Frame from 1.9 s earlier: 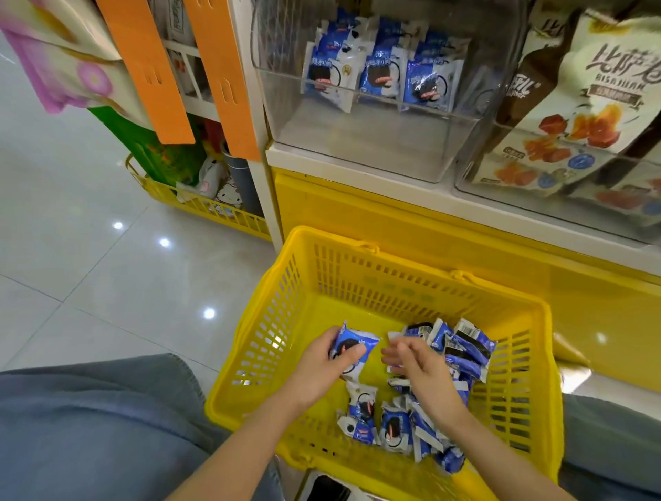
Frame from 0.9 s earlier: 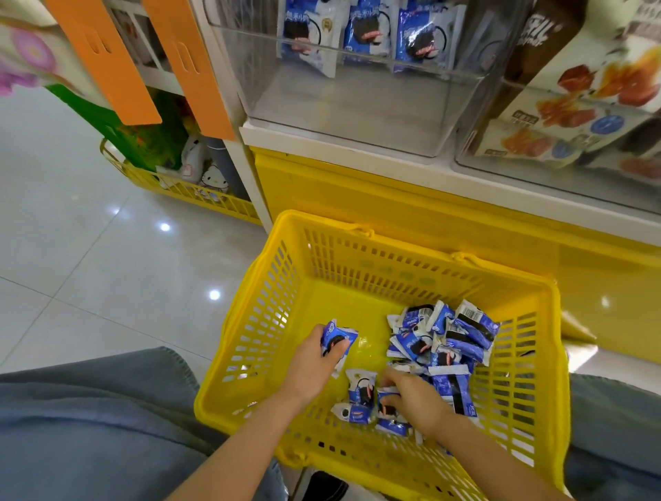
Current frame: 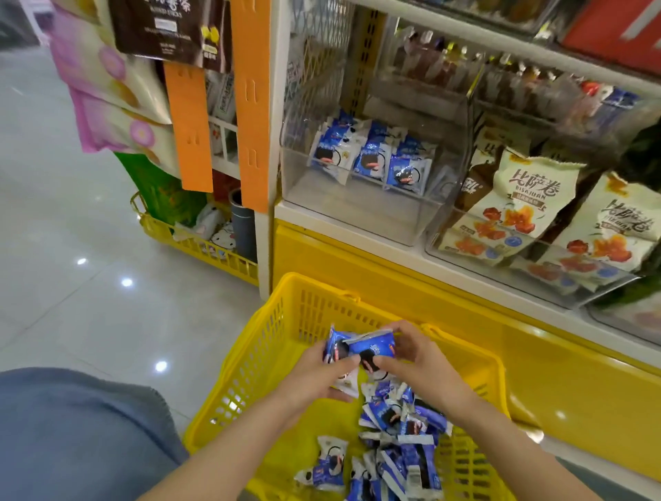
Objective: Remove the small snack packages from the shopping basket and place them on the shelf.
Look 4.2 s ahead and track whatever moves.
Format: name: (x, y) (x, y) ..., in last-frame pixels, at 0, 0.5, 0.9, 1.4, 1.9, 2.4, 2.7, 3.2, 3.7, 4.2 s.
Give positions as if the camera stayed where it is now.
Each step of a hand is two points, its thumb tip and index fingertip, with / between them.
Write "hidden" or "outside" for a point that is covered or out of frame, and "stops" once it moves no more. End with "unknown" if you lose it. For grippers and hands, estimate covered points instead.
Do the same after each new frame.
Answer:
blue and white Oreo packet: (341, 356) (319, 248) (320, 198) (323, 181) (348, 190) (388, 226) (421, 152) (411, 182) (396, 177) (407, 179)
blue and white Oreo packet: (373, 351) (368, 149) (374, 168) (371, 166) stops
left hand: (362, 356)/(357, 342) (323, 238)/(314, 227) (314, 185)/(300, 176) (322, 173)/(300, 157) (350, 190)/(332, 165) (371, 184)/(366, 203) (369, 141)/(367, 134) (361, 166)/(359, 172) (362, 166)/(359, 167) (331, 265)/(331, 248)
right hand: (372, 355)/(374, 335) (379, 155)/(378, 131) (375, 171)/(378, 156) (367, 165)/(371, 146) (337, 187)/(333, 190) (383, 222)/(379, 207) (413, 138)/(420, 126) (404, 182)/(407, 163) (376, 147)/(383, 141) (391, 303)/(388, 291)

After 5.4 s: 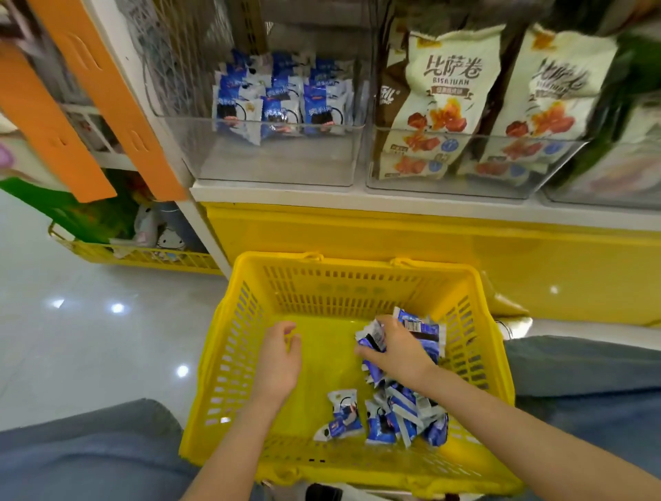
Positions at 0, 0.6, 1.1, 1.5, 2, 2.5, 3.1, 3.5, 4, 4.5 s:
blue and white Oreo packet: (373, 341) (339, 377) (335, 380) (346, 375) (335, 368) (334, 329) (277, 255) (234, 194) (191, 165) (188, 159)
blue and white Oreo packet: hidden hidden (412, 337) (401, 331) (368, 357) (368, 364) (319, 240) (291, 103) (228, 117) (227, 111)
left hand: (297, 336)/(296, 327) (345, 362)/(348, 358) (335, 359)/(333, 362) (356, 363)/(350, 357) (343, 344)/(343, 345) (345, 316)/(345, 320) (301, 247)/(290, 230) (230, 176)/(224, 167) (182, 150)/(174, 142) (176, 141)/(167, 138)
right hand: (353, 345)/(372, 316) (394, 347)/(393, 333) (411, 346)/(421, 322) (398, 331)/(402, 327) (369, 342)/(359, 355) (352, 341)/(349, 337) (331, 244)/(335, 243) (298, 101)/(296, 101) (224, 124)/(238, 112) (231, 123)/(235, 104)

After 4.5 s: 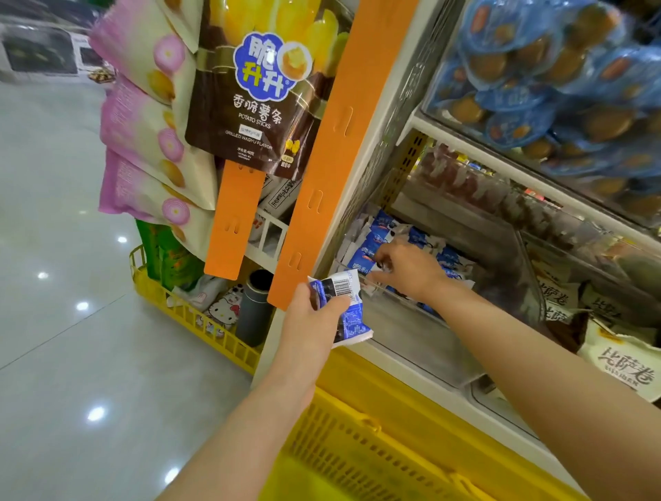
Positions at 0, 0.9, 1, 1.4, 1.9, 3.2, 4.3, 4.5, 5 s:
blue and white Oreo packet: (342, 307) (345, 341) (342, 339) (372, 365) (414, 342) (405, 286) stops
left hand: (346, 292)/(329, 277) (366, 354)/(366, 336) (344, 350)/(348, 336) (394, 352)/(394, 351) (418, 348)/(417, 309) (399, 295)/(401, 285) (272, 429)/(262, 443) (274, 428)/(264, 441) (325, 468)/(330, 443)
right hand: (367, 272)/(374, 256) (367, 393)/(361, 338) (361, 422)/(351, 360) (397, 366)/(402, 323) (425, 358)/(433, 335) (429, 281)/(424, 274) outside outside outside

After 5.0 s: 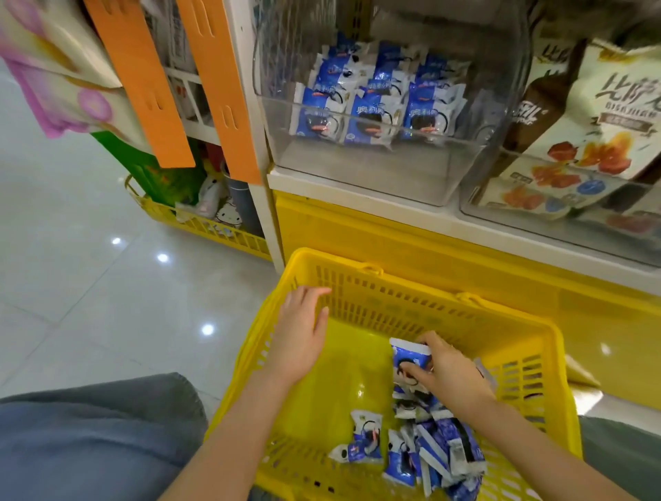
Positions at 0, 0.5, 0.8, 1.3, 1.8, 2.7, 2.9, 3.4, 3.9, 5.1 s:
blue and white Oreo packet: (411, 363) (380, 366) (374, 366) (372, 376) (412, 390) (379, 185) (346, 123) (294, 122) (306, 143) (374, 79)
blue and white Oreo packet: hidden hidden (448, 430) (433, 392) (443, 376) (448, 172) (445, 26) (425, 119) (420, 136) (420, 136)
left hand: (326, 308)/(330, 290) (389, 360)/(391, 353) (383, 357)/(383, 352) (380, 365)/(375, 364) (413, 364)/(432, 378) (393, 166)/(376, 150) (353, 107)/(339, 82) (284, 95)/(283, 89) (300, 148)/(295, 148) (308, 109)/(319, 91)
right hand: (400, 360)/(411, 343) (434, 357)/(425, 358) (438, 431)/(454, 409) (427, 397)/(436, 379) (451, 381)/(444, 365) (439, 169)/(443, 144) (437, 26)/(456, 1) (420, 130)/(425, 106) (383, 61)/(390, 31) (372, 62)/(377, 46)

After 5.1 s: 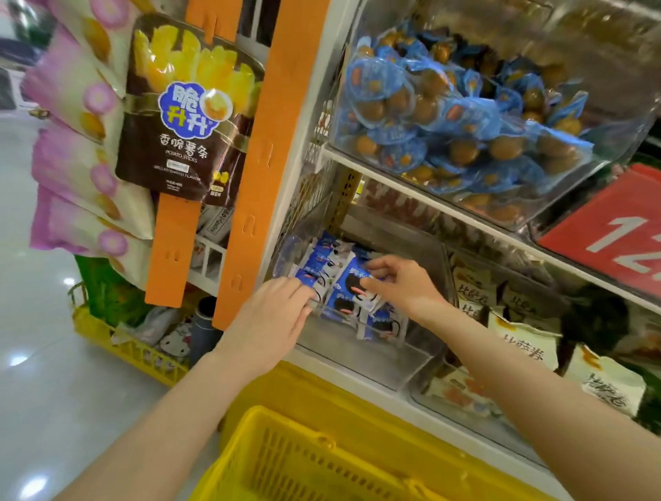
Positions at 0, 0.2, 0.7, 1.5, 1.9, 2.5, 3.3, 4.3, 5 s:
blue and white Oreo packet: (357, 284) (315, 282) (307, 296) stops
left hand: (313, 303)/(322, 289) (306, 306)/(317, 292) (301, 310)/(308, 294) (266, 460)/(260, 430) (220, 467)/(212, 466) (218, 467)/(211, 464) outside outside outside
right hand: (359, 276)/(362, 264) (320, 286)/(321, 275) (303, 289)/(305, 285) outside/(369, 484) outside outside outside outside outside

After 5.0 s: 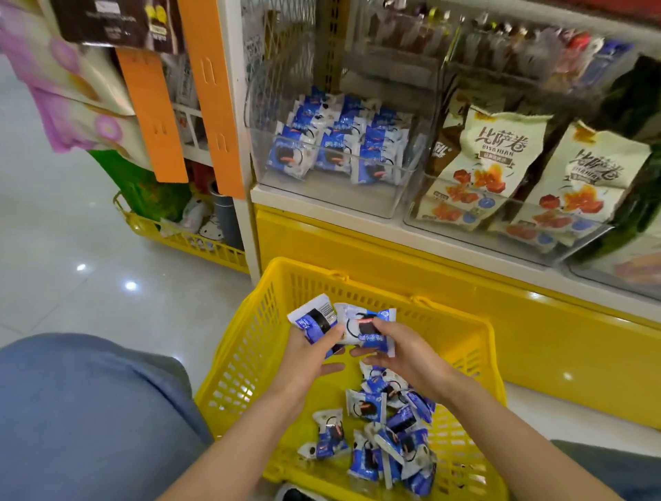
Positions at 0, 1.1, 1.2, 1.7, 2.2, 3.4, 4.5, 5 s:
blue and white Oreo packet: (317, 323) (234, 159) (225, 156) (243, 161) (292, 152) (312, 130) (337, 154) (336, 158)
blue and white Oreo packet: (367, 329) (293, 131) (286, 147) (285, 156) stops
left hand: (341, 323)/(332, 307) (235, 152)/(225, 136) (227, 148)/(219, 135) (237, 152)/(234, 140) (248, 126)/(289, 149) (309, 139)/(299, 92) (301, 135)/(307, 139) (317, 241)/(324, 231)
right hand: (368, 320)/(349, 328) (292, 127)/(301, 121) (285, 143)/(290, 138) (272, 82)/(264, 96) (278, 169)/(274, 134) (306, 129)/(294, 104) (329, 129)/(331, 126) (364, 291)/(359, 277)

